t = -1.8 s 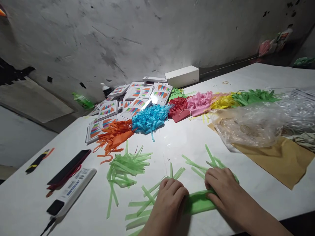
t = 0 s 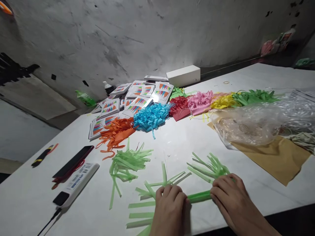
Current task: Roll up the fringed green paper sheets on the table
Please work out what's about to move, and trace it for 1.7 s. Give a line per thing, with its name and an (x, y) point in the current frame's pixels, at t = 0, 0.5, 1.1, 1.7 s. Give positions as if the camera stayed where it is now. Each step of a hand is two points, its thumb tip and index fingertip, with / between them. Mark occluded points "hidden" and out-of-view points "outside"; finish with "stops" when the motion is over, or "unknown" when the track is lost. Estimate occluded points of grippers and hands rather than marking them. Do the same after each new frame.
left hand: (182, 197)/(187, 202) (181, 197)/(186, 199) (182, 195)/(189, 199) (193, 196)/(192, 206)
right hand: (216, 192)/(212, 199) (214, 186)/(208, 190) (209, 190)/(207, 199) (211, 196)/(211, 205)

